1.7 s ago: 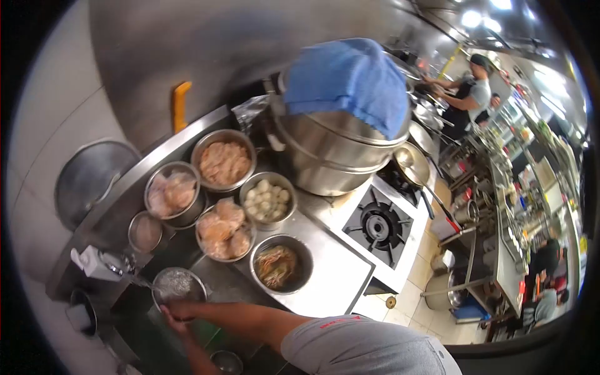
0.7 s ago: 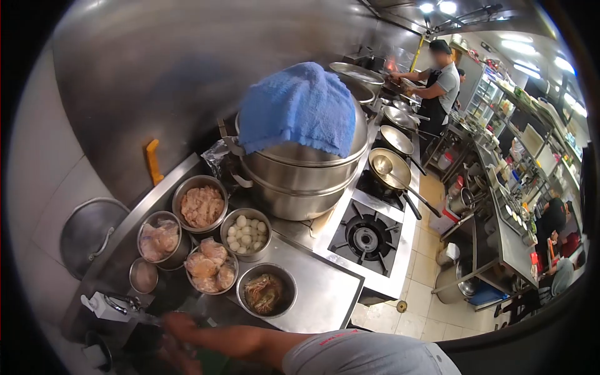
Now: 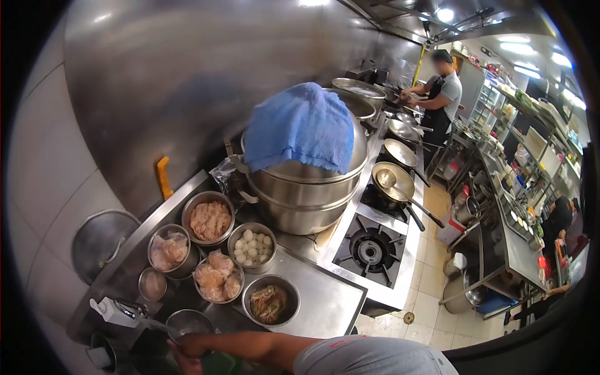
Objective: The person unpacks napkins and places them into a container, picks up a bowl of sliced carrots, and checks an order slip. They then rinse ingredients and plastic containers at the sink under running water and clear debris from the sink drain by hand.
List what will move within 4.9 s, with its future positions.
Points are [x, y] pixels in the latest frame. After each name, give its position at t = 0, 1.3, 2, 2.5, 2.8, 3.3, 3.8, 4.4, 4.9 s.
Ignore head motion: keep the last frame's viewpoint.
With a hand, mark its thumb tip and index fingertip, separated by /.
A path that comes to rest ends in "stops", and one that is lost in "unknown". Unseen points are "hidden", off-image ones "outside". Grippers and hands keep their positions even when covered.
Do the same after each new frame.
empty stainless steel pot: [189, 327] [185, 342] [204, 346] [204, 349] [194, 356] [226, 359] [336, 309] [322, 296] [322, 296]
clear plastic container with green lid: [217, 362] [217, 362] [217, 362] [217, 362] [217, 362] [217, 362] [217, 362] [200, 361] [206, 356]
left hand: [177, 343]/[183, 339] [179, 351]/[175, 345] [190, 355]/[196, 352] [194, 359]/[192, 356] [169, 353]/[176, 358] outside outside [226, 362]/[226, 365] outside
right hand: [184, 351]/[186, 350] [190, 362]/[190, 358] [210, 365]/[210, 363] [201, 361]/[209, 354] [196, 349]/[197, 347] [231, 345]/[225, 342] [353, 312]/[349, 311] [293, 354]/[290, 350] [216, 357]/[209, 347]

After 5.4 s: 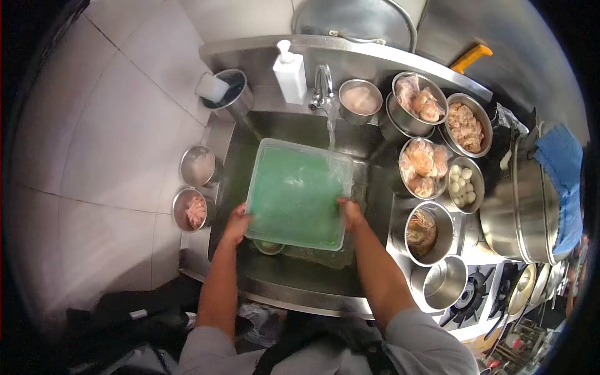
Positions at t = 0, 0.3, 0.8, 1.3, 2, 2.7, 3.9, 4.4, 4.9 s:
clear plastic container with green lid: [299, 195] [331, 196] [329, 190] [325, 184] [316, 219] [299, 219] hidden hidden hidden
left hand: [253, 215]/[257, 202] [318, 163]/[316, 168] [321, 164]/[319, 166] [322, 156]/[318, 162] [284, 205]/[287, 209] [239, 207]/[247, 188] unknown
right hand: [337, 196]/[336, 197] [344, 199]/[359, 191] [326, 191]/[337, 179] [315, 208]/[333, 184] [362, 255]/[375, 218] [401, 300]/[411, 298] unknown

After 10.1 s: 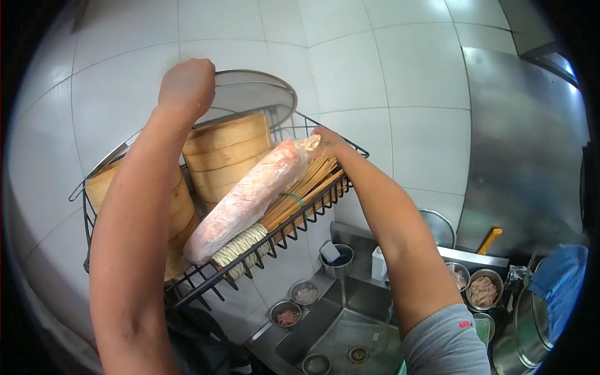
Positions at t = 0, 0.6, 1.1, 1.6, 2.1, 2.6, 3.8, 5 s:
long-handled mesh skimmer: [246, 97] [244, 95] [243, 102] [256, 104] [240, 106] [240, 99] [232, 100] [262, 122]
plastic bag of frozen food: [309, 143] [319, 119] [552, 229] hidden hidden hidden hidden hidden
left hand: [201, 79]/[202, 81] [197, 76]/[199, 78] [201, 79]/[202, 78] [205, 85]/[205, 88] [196, 85]/[196, 85] [196, 79]/[198, 81] [192, 81]/[193, 82] [234, 119]/[225, 108]
right hand: [307, 158]/[314, 132] [340, 130]/[352, 109] [543, 276]/[550, 259] unknown

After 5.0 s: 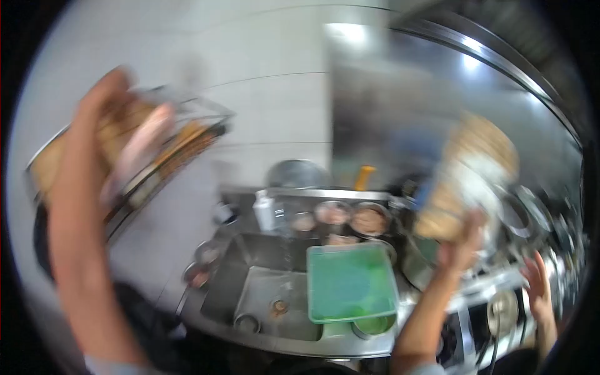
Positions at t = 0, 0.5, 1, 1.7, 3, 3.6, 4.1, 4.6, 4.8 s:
long-handled mesh skimmer: [150, 96] [173, 96] [173, 96] [173, 96] [173, 96] [164, 82] [153, 78] [160, 84] [162, 87]
stack of bamboo steamers: [48, 165] [48, 165] [77, 180] [78, 178] [110, 151] [103, 154] stops

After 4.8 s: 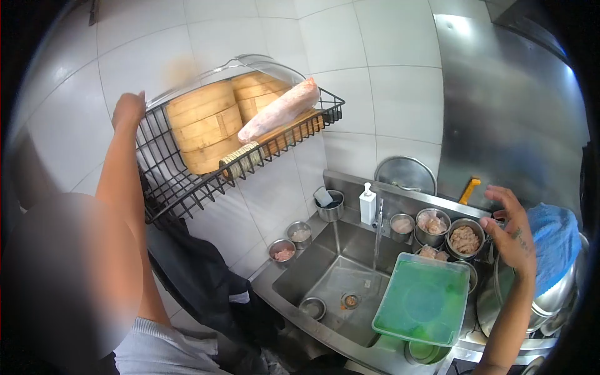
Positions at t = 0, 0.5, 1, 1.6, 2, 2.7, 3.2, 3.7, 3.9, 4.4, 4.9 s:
long-handled mesh skimmer: [269, 68] [277, 68] [270, 46] [216, 46] [217, 47] [221, 46] [203, 70] [203, 70] [203, 70] hidden hidden
left hand: [142, 94]/[135, 105] [178, 90]/[156, 89] [170, 80]/[154, 84] [154, 125]/[147, 151] [154, 121]/[149, 142] [164, 129]/[158, 137] [146, 86]/[139, 87] [175, 66]/[184, 60] [339, 249]/[339, 247] [355, 256]/[354, 258] [357, 315]/[354, 311]
right hand: [485, 220]/[490, 191] [457, 233]/[461, 203] [458, 244]/[463, 211] [464, 259]/[468, 226] [467, 275]/[472, 242] [437, 269]/[441, 239] [429, 274]/[434, 244] [399, 330]/[403, 311] [371, 349]/[374, 335] [456, 336]/[460, 333] [449, 344]/[451, 346]

